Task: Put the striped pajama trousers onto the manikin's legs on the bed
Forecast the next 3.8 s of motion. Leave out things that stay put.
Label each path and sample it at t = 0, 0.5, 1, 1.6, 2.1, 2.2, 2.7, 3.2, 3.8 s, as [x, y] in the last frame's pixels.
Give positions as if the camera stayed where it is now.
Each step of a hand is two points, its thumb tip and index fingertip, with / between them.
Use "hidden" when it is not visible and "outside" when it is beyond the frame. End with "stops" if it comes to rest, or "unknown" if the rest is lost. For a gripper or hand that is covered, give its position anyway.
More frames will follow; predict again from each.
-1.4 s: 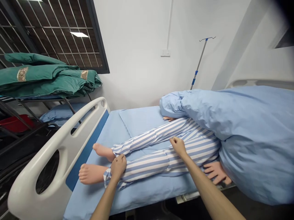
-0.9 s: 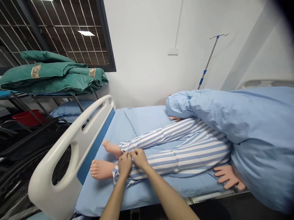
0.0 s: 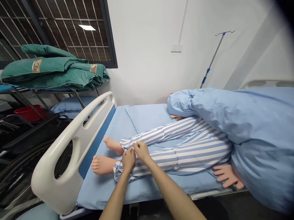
left hand: [132, 150]/[135, 152] [136, 147]/[138, 151] [137, 148]/[139, 153] [145, 149]/[148, 149] [145, 149]/[148, 153] [147, 148]/[149, 152] [152, 146]/[154, 150] [155, 143]/[157, 148] [157, 146]/[159, 149]
right hand: [136, 146]/[138, 151] [141, 145]/[142, 151] [144, 145]/[147, 151] [147, 144]/[150, 149] [153, 145]/[157, 150] [153, 145]/[157, 150] [155, 143]/[156, 150] [161, 140]/[162, 148] [168, 136]/[168, 144]

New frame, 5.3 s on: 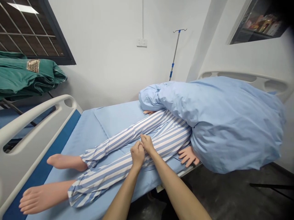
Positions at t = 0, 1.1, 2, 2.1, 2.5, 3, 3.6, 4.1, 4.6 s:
blue and white striped pajama trousers: [137, 155] [138, 152] [138, 150] [138, 150] [138, 149] [138, 149] [139, 150] [141, 150] [139, 152]
left hand: [139, 145]/[142, 148] [148, 142]/[150, 145] [152, 137]/[155, 140] [152, 138]/[155, 141] [153, 139]/[156, 142] [155, 138]/[157, 141] [150, 141]/[152, 145] [93, 166]/[94, 170] [92, 166]/[94, 170]
right hand: [142, 134]/[143, 141] [149, 133]/[152, 139] [155, 130]/[156, 137] [155, 130]/[156, 137] [159, 129]/[161, 136] [159, 130]/[161, 137] [165, 127]/[168, 134] [162, 128]/[165, 134] [106, 154]/[109, 162]

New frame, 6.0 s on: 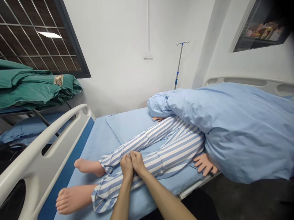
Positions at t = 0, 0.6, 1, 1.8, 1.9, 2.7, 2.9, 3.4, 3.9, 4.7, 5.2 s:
left hand: [129, 157]/[131, 161] [135, 155]/[136, 159] [138, 156]/[140, 157] [144, 154]/[146, 157] [145, 154]/[147, 157] [149, 151]/[152, 154] [154, 151]/[157, 155] [155, 153]/[158, 156] [165, 150]/[168, 153] [168, 146]/[171, 149] [169, 148]/[172, 151]
right hand: [132, 152]/[133, 160] [138, 150]/[140, 158] [140, 147]/[143, 155] [147, 146]/[149, 153] [146, 147]/[149, 153] [159, 143]/[163, 149] [159, 142]/[163, 148] [164, 139]/[168, 146] [165, 140]/[169, 146] [170, 140]/[175, 144] [176, 135]/[180, 139]

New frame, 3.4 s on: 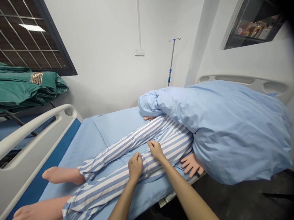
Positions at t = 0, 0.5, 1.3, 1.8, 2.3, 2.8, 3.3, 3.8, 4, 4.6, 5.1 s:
left hand: [138, 156]/[141, 159] [149, 153]/[152, 155] [152, 149]/[155, 152] [154, 150]/[157, 153] [132, 156]/[135, 158] [88, 180]/[91, 182] [90, 181]/[94, 180] [95, 175]/[100, 174] [94, 177]/[99, 177] [99, 170]/[101, 173] [103, 171]/[103, 177]
right hand: [149, 141]/[153, 147] [149, 141]/[153, 148] [156, 141]/[160, 146] [161, 136]/[166, 140] [163, 136]/[167, 141] [162, 138]/[166, 142] [96, 174]/[99, 179] [95, 171]/[98, 177] [95, 170]/[99, 175] [106, 164]/[110, 170] [108, 163]/[112, 167]

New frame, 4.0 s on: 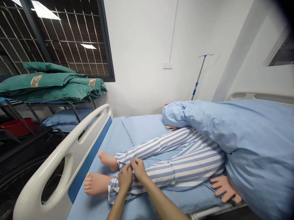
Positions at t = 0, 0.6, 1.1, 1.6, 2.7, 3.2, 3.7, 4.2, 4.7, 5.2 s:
left hand: [130, 167]/[133, 169] [136, 162]/[138, 165] [138, 164]/[138, 169] [142, 161]/[143, 166] [144, 161]/[145, 166] [145, 162]/[146, 167] [153, 161]/[154, 165] [153, 162]/[154, 166] [160, 159]/[161, 164] [159, 160]/[160, 164]
right hand: [133, 161]/[136, 167] [142, 159]/[144, 165] [144, 158]/[147, 163] [146, 158]/[149, 163] [150, 157]/[153, 163] [153, 157]/[158, 161] [154, 156]/[158, 161] [159, 157]/[163, 162] [162, 155]/[165, 161] [164, 157]/[168, 162]

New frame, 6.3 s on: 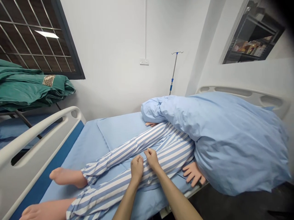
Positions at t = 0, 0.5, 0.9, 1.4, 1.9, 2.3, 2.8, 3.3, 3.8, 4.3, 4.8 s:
left hand: [141, 159]/[143, 163] [145, 158]/[146, 163] [147, 156]/[149, 161] [151, 156]/[153, 160] [152, 154]/[155, 158] [154, 154]/[156, 158] [155, 154]/[157, 158] [161, 151]/[164, 155] [161, 151]/[165, 155] [161, 153]/[164, 154] [155, 157]/[158, 160]
right hand: [145, 151]/[149, 155] [148, 148]/[152, 153] [152, 150]/[155, 156] [153, 146]/[157, 152] [157, 146]/[160, 153] [158, 144]/[161, 151] [164, 143]/[167, 150] [164, 142]/[166, 149] [169, 140]/[173, 146] [168, 141]/[173, 147] [168, 144]/[173, 150]

